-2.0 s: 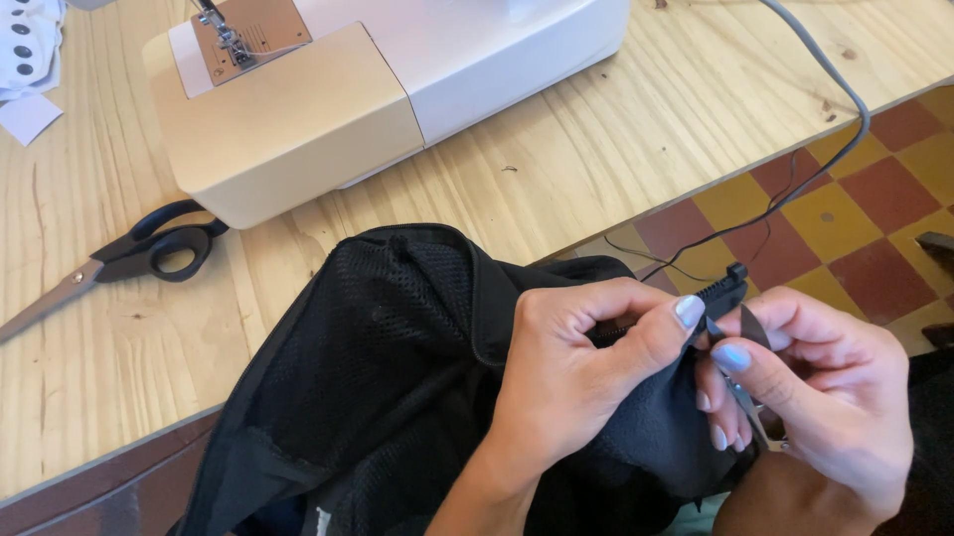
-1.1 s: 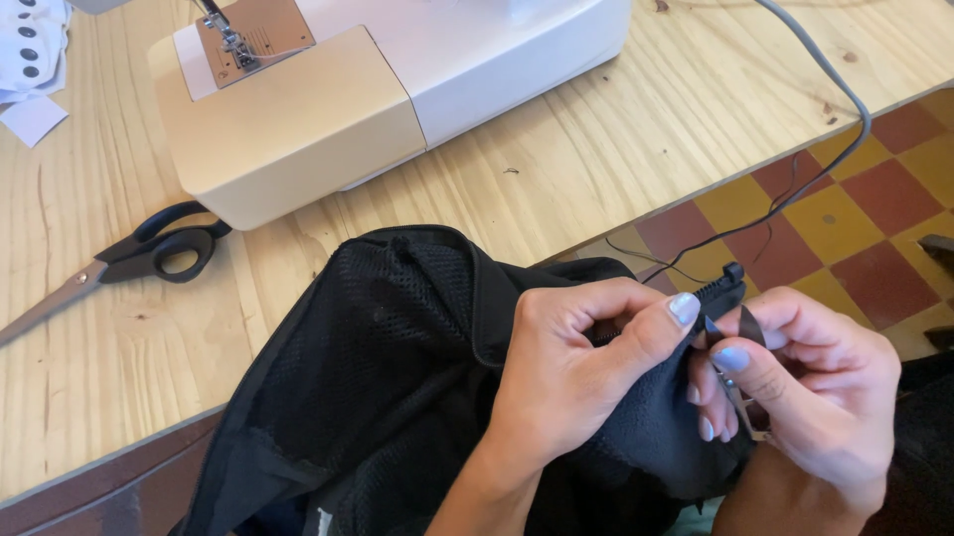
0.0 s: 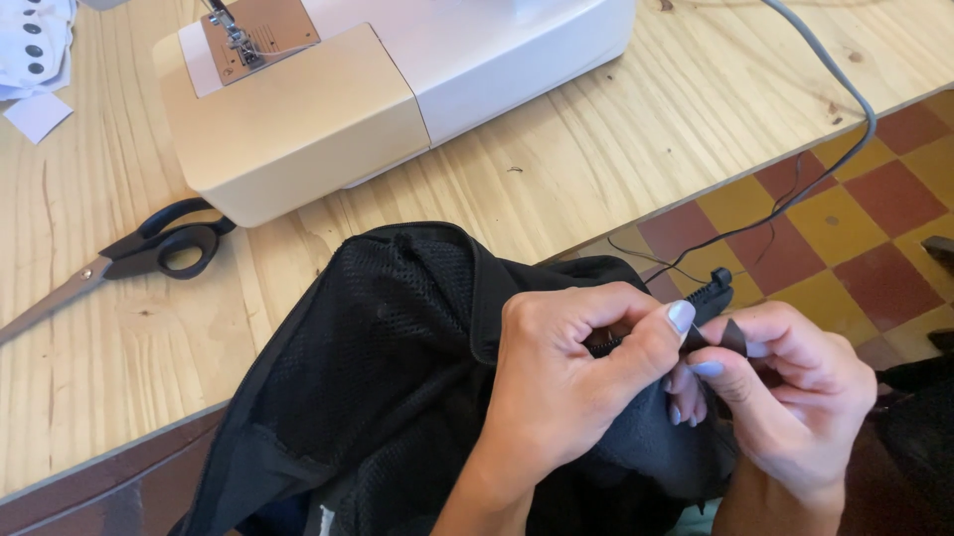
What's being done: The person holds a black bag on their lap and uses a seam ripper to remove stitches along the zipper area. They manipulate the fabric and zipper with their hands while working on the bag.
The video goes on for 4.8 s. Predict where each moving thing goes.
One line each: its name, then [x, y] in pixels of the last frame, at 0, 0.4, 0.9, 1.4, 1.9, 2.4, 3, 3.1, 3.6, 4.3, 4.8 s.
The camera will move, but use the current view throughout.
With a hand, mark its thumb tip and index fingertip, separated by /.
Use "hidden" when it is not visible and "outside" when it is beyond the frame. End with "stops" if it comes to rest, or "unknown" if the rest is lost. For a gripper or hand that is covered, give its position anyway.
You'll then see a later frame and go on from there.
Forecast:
black zippered fabric bag: [432, 387] [434, 389] [434, 387] [431, 388] [436, 391] [439, 396] outside outside outside outside outside
small metal thread snips: [724, 357] [727, 360] [727, 380] [718, 394] [740, 409] [731, 403] outside outside outside outside outside
left hand: [688, 311]/[680, 375] [682, 305]/[690, 335] [678, 307]/[657, 345] [672, 306]/[643, 353] [696, 327]/[654, 367] [720, 331]/[660, 377] [787, 519]/outside outside outside outside outside
right hand: [700, 361]/[705, 349] [709, 358]/[705, 347] [721, 345]/[702, 337] [708, 353]/[689, 353] [725, 367]/[710, 379] [729, 376]/[714, 358] outside/[784, 503] outside outside outside outside

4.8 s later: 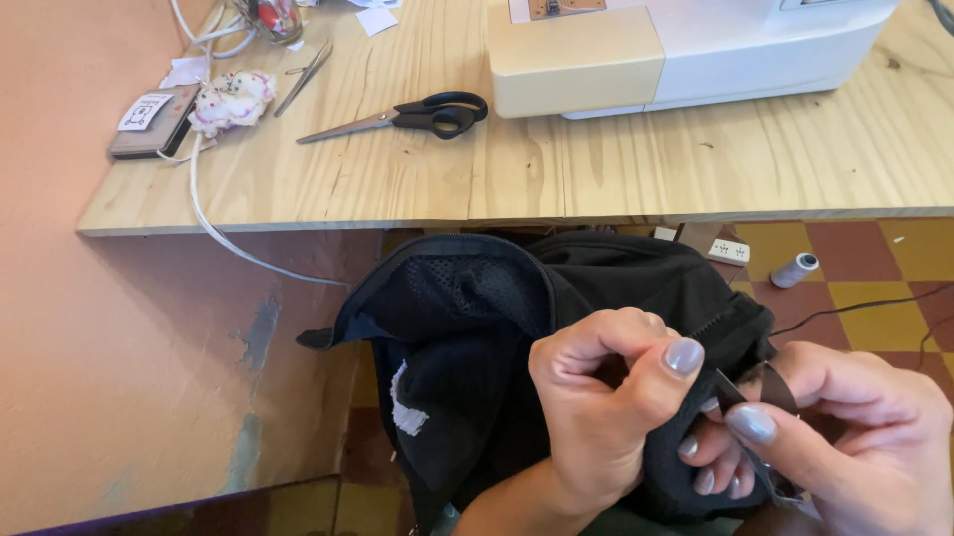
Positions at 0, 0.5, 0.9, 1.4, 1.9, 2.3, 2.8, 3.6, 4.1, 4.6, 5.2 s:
black zippered fabric bag: [514, 365] [527, 376] [537, 382] [550, 386] [553, 390] [557, 388] [561, 388] [570, 377] [571, 380] [573, 383] [583, 389]
small metal thread snips: [766, 435] [803, 455] [835, 461] [856, 478] [922, 527] [923, 520] [925, 518] [816, 483] [821, 485] [825, 477] [875, 508]
left hand: [693, 343]/[664, 381] [724, 349]/[677, 400] [747, 349]/[693, 399] [813, 364]/[753, 412] [826, 376]/[766, 420] [824, 375]/[765, 423] [769, 319]/[733, 369] [779, 337]/[748, 392] [790, 342]/[757, 393] [790, 346]/[745, 401] [822, 358]/[782, 401]
right hand: [734, 413]/[730, 438] [770, 417]/[759, 455] [797, 410]/[792, 458] [845, 447]/[805, 453] [908, 485]/[863, 503] [892, 459]/[852, 493] [913, 456]/[853, 476] [811, 416]/[767, 445] [818, 424]/[781, 454] [815, 420]/[797, 467] [853, 437]/[815, 470]

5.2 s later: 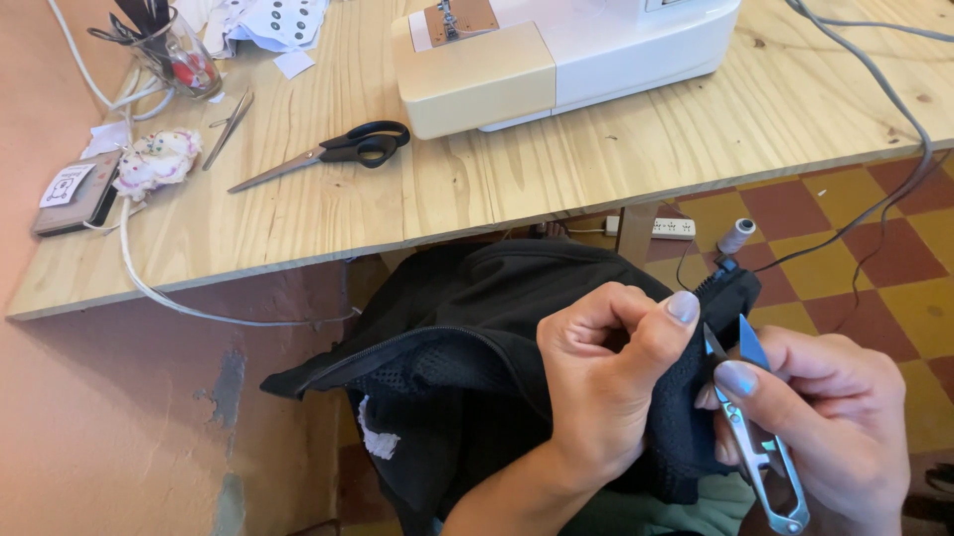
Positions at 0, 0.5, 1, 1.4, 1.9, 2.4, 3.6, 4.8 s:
small metal thread snips: [754, 423] [744, 418] [735, 399] [761, 407] [769, 413] [796, 362] [733, 377] [792, 370]
left hand: [684, 304]/[662, 347] [687, 315]/[662, 366] [688, 314]/[657, 367] [706, 316]/[681, 363] [700, 308]/[679, 358] [677, 286]/[674, 323] [667, 311]/[687, 327] [708, 289]/[681, 338]
right hand: [729, 367]/[709, 402] [724, 364]/[722, 424] [706, 377]/[729, 409] [741, 384]/[742, 424] [745, 364]/[723, 396] [803, 381]/[759, 312] [714, 384]/[752, 313] [809, 360]/[774, 340]

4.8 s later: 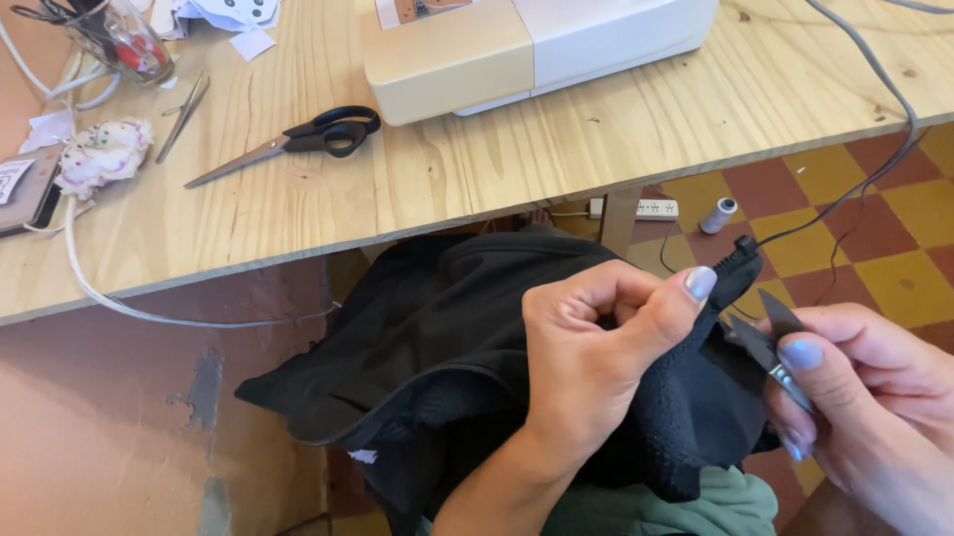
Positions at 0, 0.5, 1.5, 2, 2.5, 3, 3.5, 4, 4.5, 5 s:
black zippered fabric bag: [492, 365] [497, 360] [493, 364] [498, 351] [493, 345] [507, 339] stops
small metal thread snips: [783, 357] [787, 366] [764, 365] [870, 301] [784, 300] [876, 339] [813, 419] [814, 424] [778, 399] [783, 372]
left hand: [699, 278]/[670, 331] [715, 284]/[683, 340] [704, 283]/[683, 341] [762, 320]/[738, 308] [730, 328]/[712, 318] [752, 315]/[731, 300] [752, 303]/[746, 297] [757, 309]/[750, 302] [752, 311]/[743, 310] [740, 307]/[730, 302]
right hand: [800, 347]/[764, 326] [800, 343]/[764, 347] [785, 343]/[754, 338] [790, 303]/[795, 300] [755, 317]/[746, 303] [925, 367]/[821, 361] [788, 366]/[767, 411] [778, 368]/[779, 428] [752, 364]/[755, 411] [748, 349]/[749, 354]

